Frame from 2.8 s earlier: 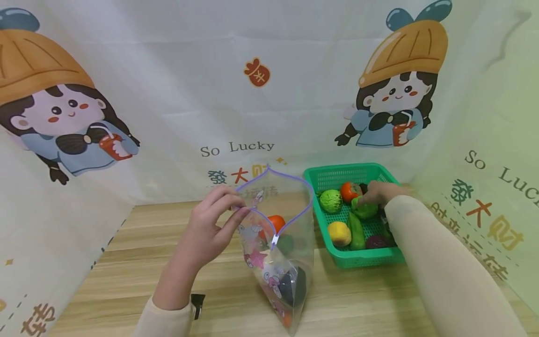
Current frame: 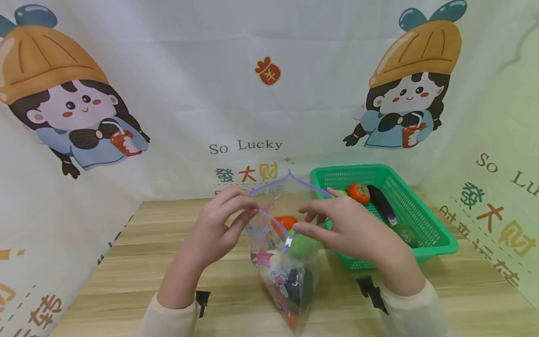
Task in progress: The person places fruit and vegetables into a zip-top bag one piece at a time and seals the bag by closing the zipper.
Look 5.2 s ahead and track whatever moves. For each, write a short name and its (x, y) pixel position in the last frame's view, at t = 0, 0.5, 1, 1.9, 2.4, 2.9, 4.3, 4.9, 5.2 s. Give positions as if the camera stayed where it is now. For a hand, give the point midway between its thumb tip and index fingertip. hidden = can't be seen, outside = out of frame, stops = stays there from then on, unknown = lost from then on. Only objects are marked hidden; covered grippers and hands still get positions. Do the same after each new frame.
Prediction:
green toy cabbage: (302, 244) (305, 246) (300, 257) (302, 261) (303, 264) stops
bumpy green custard apple: (339, 202) (339, 202) (339, 202) (339, 202) (339, 202) (339, 202) (338, 199) (340, 171) (333, 161)
left hand: (253, 209) (244, 199) unknown
right hand: (289, 219) (310, 195) (312, 206) (321, 195) (321, 159) (327, 174) (323, 195) (325, 170) (317, 159)

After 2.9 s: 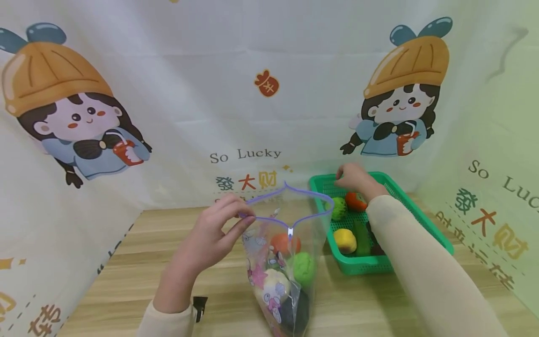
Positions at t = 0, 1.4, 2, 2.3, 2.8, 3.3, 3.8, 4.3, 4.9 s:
bumpy green custard apple: (337, 208) (335, 205) (337, 177) (329, 167) (330, 168) (312, 189) (281, 222) (273, 249) (267, 246)
right hand: (325, 181) (321, 202) (323, 176) (315, 166) (317, 165) (303, 188) (284, 205) (289, 218) (306, 204)

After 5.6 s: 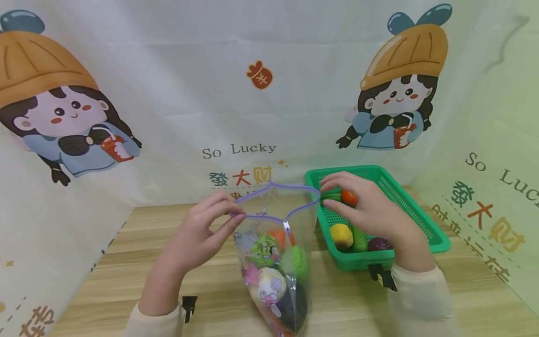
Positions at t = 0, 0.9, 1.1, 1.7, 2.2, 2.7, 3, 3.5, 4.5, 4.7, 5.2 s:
yellow lemon: (341, 236) (341, 236) (341, 236) (341, 236) (342, 235) (343, 213) (324, 178) (319, 182) (288, 236) (294, 236) (298, 235)
right hand: (313, 197) (326, 218) (325, 213) (321, 217) (324, 231) (324, 210) (307, 180) (305, 180) (281, 195) (282, 200) (283, 207)

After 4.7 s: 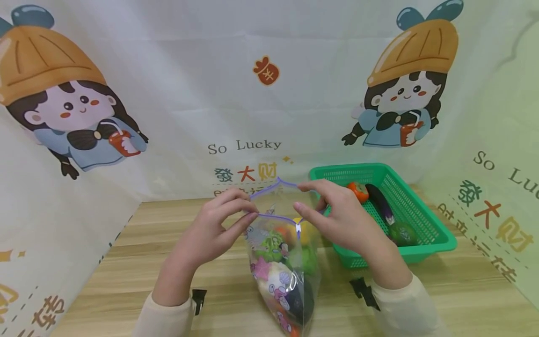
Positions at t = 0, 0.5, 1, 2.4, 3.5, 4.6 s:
orange persimmon: (358, 193) (358, 193) hidden (357, 198) (359, 193) (346, 171)
right hand: (287, 197) (288, 204) (301, 182) (336, 191) (335, 189) (331, 168)

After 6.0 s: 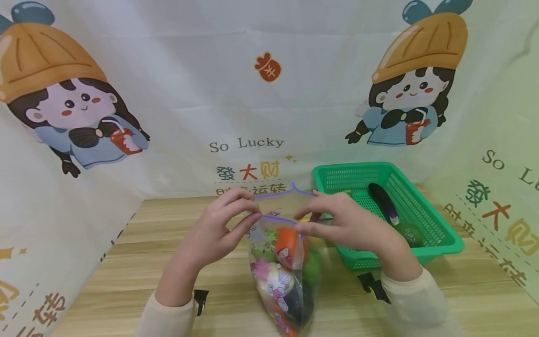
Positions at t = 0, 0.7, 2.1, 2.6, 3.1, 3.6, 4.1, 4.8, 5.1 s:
green toy cabbage: (310, 267) (305, 254) (312, 258) (315, 259) (312, 259) (314, 260) stops
yellow lemon: (308, 227) (295, 224) (305, 227) stops
green chili pepper: (369, 234) (369, 234) (369, 234) (369, 234) (368, 235) (363, 219) (368, 208) (363, 168) (345, 147)
right hand: (288, 222) (297, 202) (315, 188) (344, 196) (354, 216) (346, 202) (353, 198) (346, 161) (332, 143)

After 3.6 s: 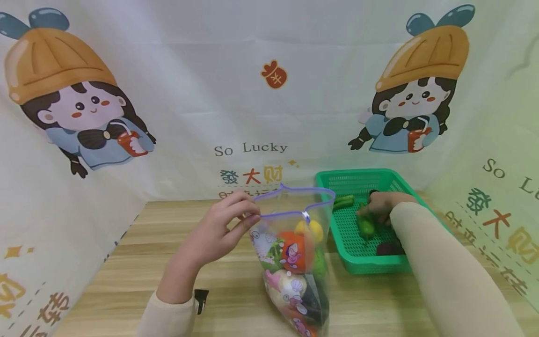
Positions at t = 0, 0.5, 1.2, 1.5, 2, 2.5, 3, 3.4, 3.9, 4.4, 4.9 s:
clear zip-top bag with purple zipper: (292, 258) (292, 258) (295, 259) (295, 259) (296, 261) (293, 263) (292, 263) (292, 265) (288, 268) (283, 267) (280, 270)
bumpy green custard apple: (272, 254) (272, 254) (274, 255) (273, 255) (275, 256) (273, 257) (273, 257) (274, 259) (269, 264) (259, 266) (259, 283)
yellow lemon: (310, 232) (309, 232) (310, 233) (310, 233) (306, 233) (305, 231) (305, 231) (304, 233) (303, 235) (292, 240) (282, 245)
orange persimmon: (295, 252) (294, 252) (298, 252) (297, 252) (298, 253) (299, 254) (299, 255) (301, 256) (301, 264) (295, 262) (294, 273)
green chili pepper: (365, 224) (370, 213) (367, 174) (350, 153) (331, 182) (289, 210) (290, 212) (292, 223) (281, 235) hidden hidden
left hand: (255, 216) (255, 216) (258, 216) (258, 216) (266, 219) (268, 220) (268, 219) (270, 219) (269, 216) (253, 203) (242, 209)
right hand: (348, 207) (356, 203) (349, 166) (336, 149) (331, 175) (295, 197) (288, 193) (281, 211) (281, 240) (274, 232) (291, 244)

